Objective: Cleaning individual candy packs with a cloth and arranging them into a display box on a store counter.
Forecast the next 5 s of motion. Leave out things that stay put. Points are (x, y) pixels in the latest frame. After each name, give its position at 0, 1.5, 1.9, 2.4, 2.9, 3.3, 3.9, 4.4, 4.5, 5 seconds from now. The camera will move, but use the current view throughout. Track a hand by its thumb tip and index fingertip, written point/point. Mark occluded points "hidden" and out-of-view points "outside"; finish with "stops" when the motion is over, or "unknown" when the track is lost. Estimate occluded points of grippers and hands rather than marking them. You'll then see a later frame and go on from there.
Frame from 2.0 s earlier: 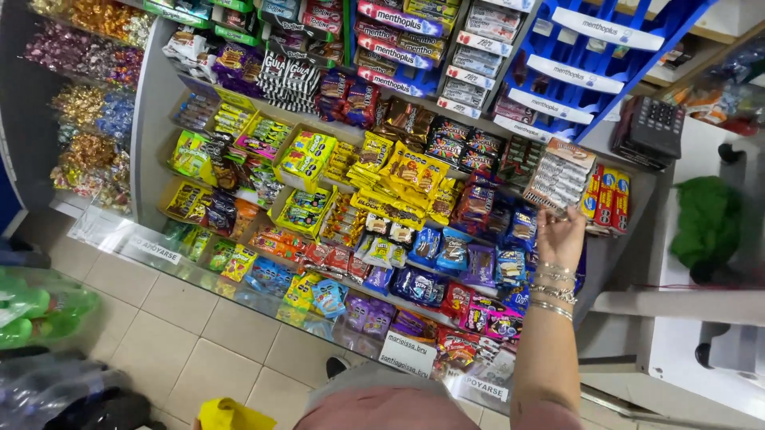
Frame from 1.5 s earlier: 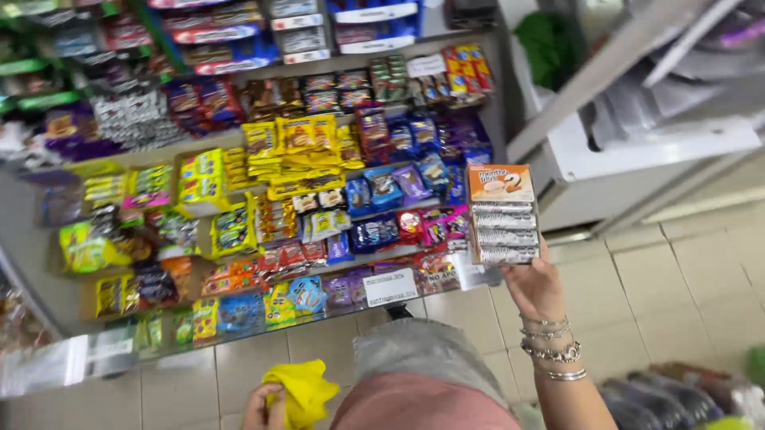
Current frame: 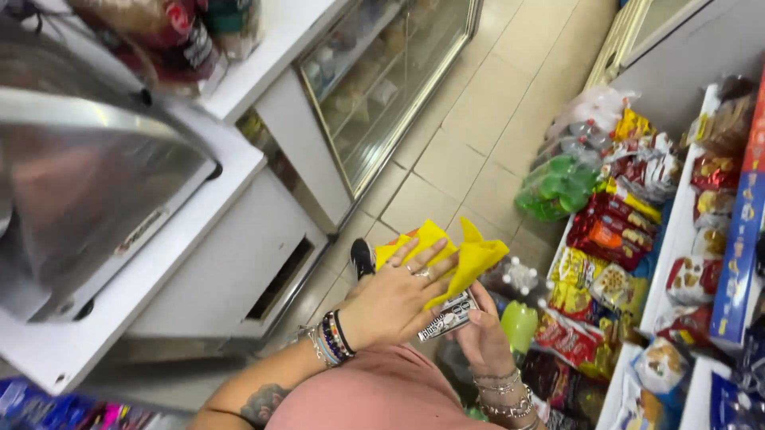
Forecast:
orange Menthoplus display box: (445, 308) outside outside outside outside outside outside outside outside outside
yellow cloth: (445, 254) outside outside outside outside outside outside stops
left hand: (441, 308)/(453, 276) outside outside outside outside outside outside outside outside outside
right hand: (468, 310)/(455, 278) outside outside outside outside outside outside outside outside outside

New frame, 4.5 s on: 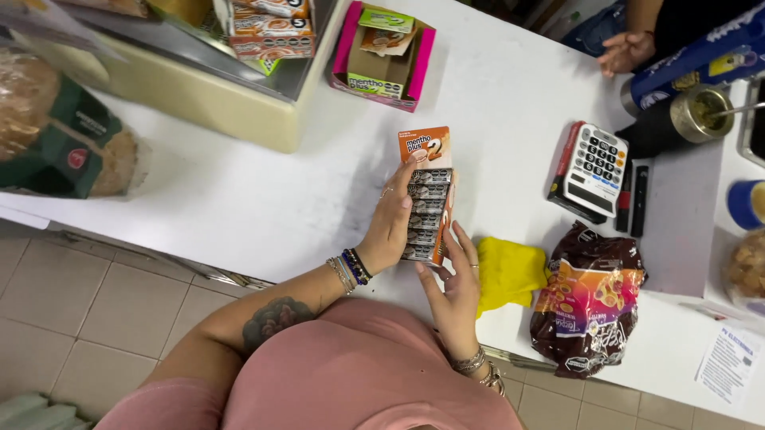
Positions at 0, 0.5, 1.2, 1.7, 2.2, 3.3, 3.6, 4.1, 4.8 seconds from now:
orange Menthoplus display box: (427, 197) (347, 170) (462, 194) (451, 199) (449, 205) (448, 193) (447, 193) (444, 201) (451, 196)
yellow cloth: (508, 274) (508, 274) (508, 274) (503, 269) (512, 283) (424, 202) (417, 238) (430, 244) (454, 249)
bunch of silver candy rolls: (427, 213) (325, 178) (360, 162) stops
left hand: (407, 197)/(415, 159) (283, 142)/(313, 126) (288, 191)/(265, 169) (386, 241)/(389, 221) (404, 262)/(407, 260) (407, 250)/(408, 215) (407, 251)/(411, 211) (412, 260)/(407, 230) (430, 251)/(434, 255)
right hand: (417, 266)/(444, 230) (352, 224)/(345, 189) (489, 252)/(504, 223) (492, 278)/(511, 264) (520, 284)/(528, 273) (428, 214)/(432, 190) (422, 249)/(419, 232) (440, 241)/(428, 238) (474, 249)/(480, 237)

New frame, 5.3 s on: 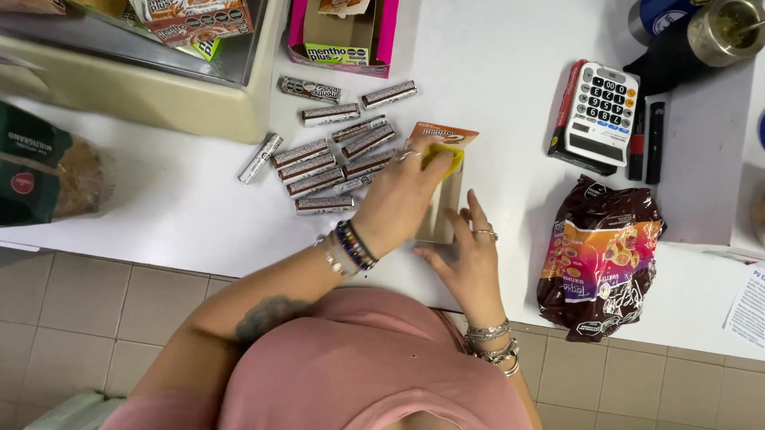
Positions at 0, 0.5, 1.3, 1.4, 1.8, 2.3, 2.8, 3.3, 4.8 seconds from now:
orange Menthoplus display box: (441, 182) (437, 171) (433, 185) (432, 193) (435, 171) (375, 118) (253, 189) (247, 196) (477, 205)
yellow cloth: (445, 159) (454, 184) (443, 201) (430, 179) (476, 251) (489, 221) (453, 173) (305, 299) (437, 248)
left hand: (428, 175)/(446, 157) (438, 194)/(453, 180) (431, 202)/(454, 206) (429, 191)/(448, 170) (451, 236)/(458, 212) (324, 185)/(323, 180) (215, 249)/(225, 253) (204, 268)/(216, 268) (425, 215)/(435, 213)
right hand: (420, 243)/(449, 210) (417, 238)/(456, 214) (417, 242)/(465, 201) (421, 245)/(478, 202) (488, 253)/(516, 232) (461, 236)/(489, 205) (435, 194)/(439, 162) (317, 315)/(303, 297) (443, 269)/(445, 233)

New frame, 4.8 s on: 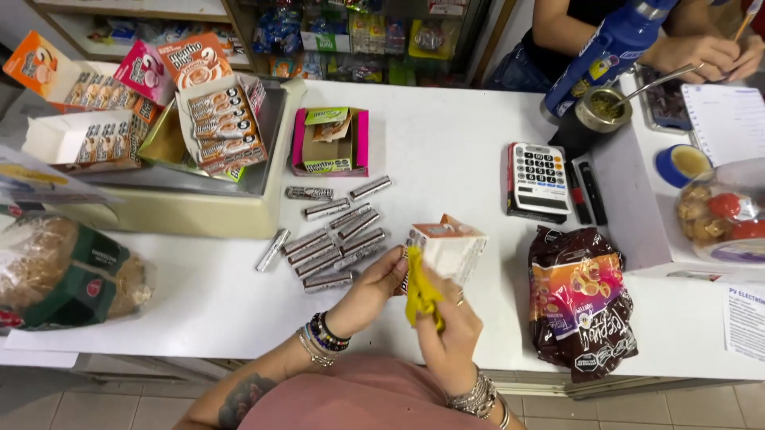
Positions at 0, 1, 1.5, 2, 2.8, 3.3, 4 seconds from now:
orange Menthoplus display box: (445, 251) (444, 256) (450, 219) (451, 230) stops
yellow cloth: (421, 290) (473, 272) (506, 283) (520, 344) outside (448, 377) (444, 358)
left hand: (407, 266)/(416, 265) (426, 271)/(430, 284) (423, 265)/(446, 257) (476, 334)/(491, 339) outside/(531, 418) (439, 333)/(460, 358) (347, 321)/(351, 304)
right hand: (429, 308)/(424, 276) (475, 284)/(469, 279) (508, 299)/(520, 277) (544, 357)/(552, 335) outside (451, 424)/(449, 397) (452, 362)/(447, 333)

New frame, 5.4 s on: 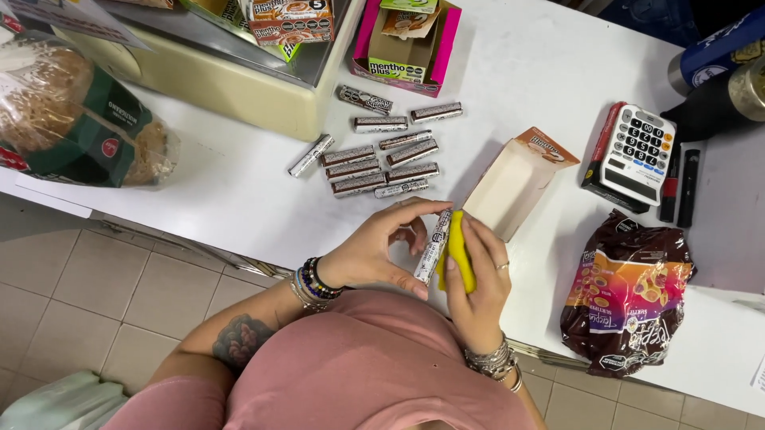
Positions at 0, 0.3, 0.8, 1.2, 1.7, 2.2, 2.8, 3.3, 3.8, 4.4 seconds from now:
yellow cloth: (458, 253) (463, 253) (435, 281) (456, 283) (458, 278) (486, 285) (493, 282) (487, 273) (486, 272) (514, 281)
silver and brown candy roll: (434, 246) (429, 258) (443, 245) (446, 258) (471, 251) (444, 211) (516, 211) (494, 220) (488, 224) (490, 226)
left hand: (427, 299)/(442, 199) (413, 300)/(449, 215) (420, 305)/(461, 223) (425, 316)/(470, 227) (459, 302)/(486, 209) (448, 237)/(450, 201) (498, 215)/(502, 202) (473, 226)/(481, 213) (482, 213)/(481, 215) (392, 198)/(399, 182)
right hand: (452, 263)/(461, 227) (455, 264)/(458, 237) (446, 295)/(429, 272) (460, 288)/(458, 261) (473, 272)/(470, 240) (490, 282)/(480, 259) (494, 281)/(493, 251) (488, 270)/(494, 244) (489, 270)/(492, 243) (529, 281)/(539, 271)

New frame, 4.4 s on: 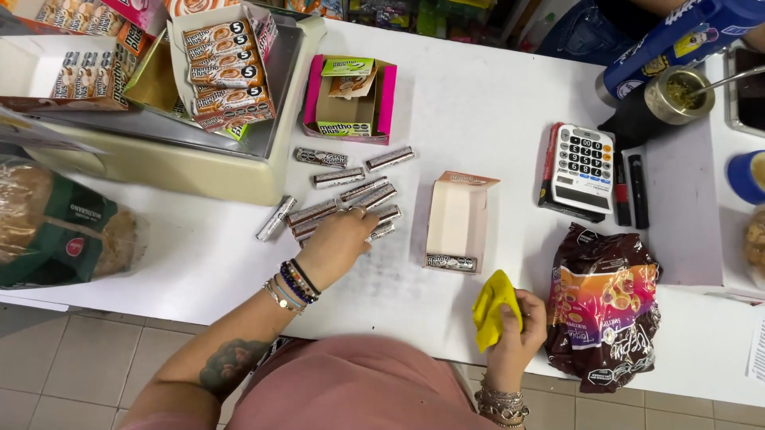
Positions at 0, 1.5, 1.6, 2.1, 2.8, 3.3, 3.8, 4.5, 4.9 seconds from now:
yellow cloth: (494, 308) (461, 327) (456, 332) (449, 348) (440, 320) (456, 348) (495, 336) (504, 336) (503, 337)
silver and brown candy roll: (380, 231) (418, 293) (416, 298) (425, 309) (428, 315) (445, 313) (434, 270) (460, 245) (458, 251)
left hand: (364, 245)/(368, 229) (430, 323)/(416, 249) (428, 329)/(416, 252) (440, 356)/(419, 266) (436, 364)/(430, 257) (453, 363)/(449, 269) (450, 286)/(428, 258) (463, 266)/(450, 242) (445, 275)/(457, 244)
right hand: (507, 307)/(515, 295) (467, 328)/(468, 299) (460, 331)/(461, 301) (447, 344)/(447, 314) (454, 330)/(430, 322) (461, 333)/(446, 302) (506, 336)/(498, 308) (517, 333)/(513, 310) (516, 332)/(514, 310)

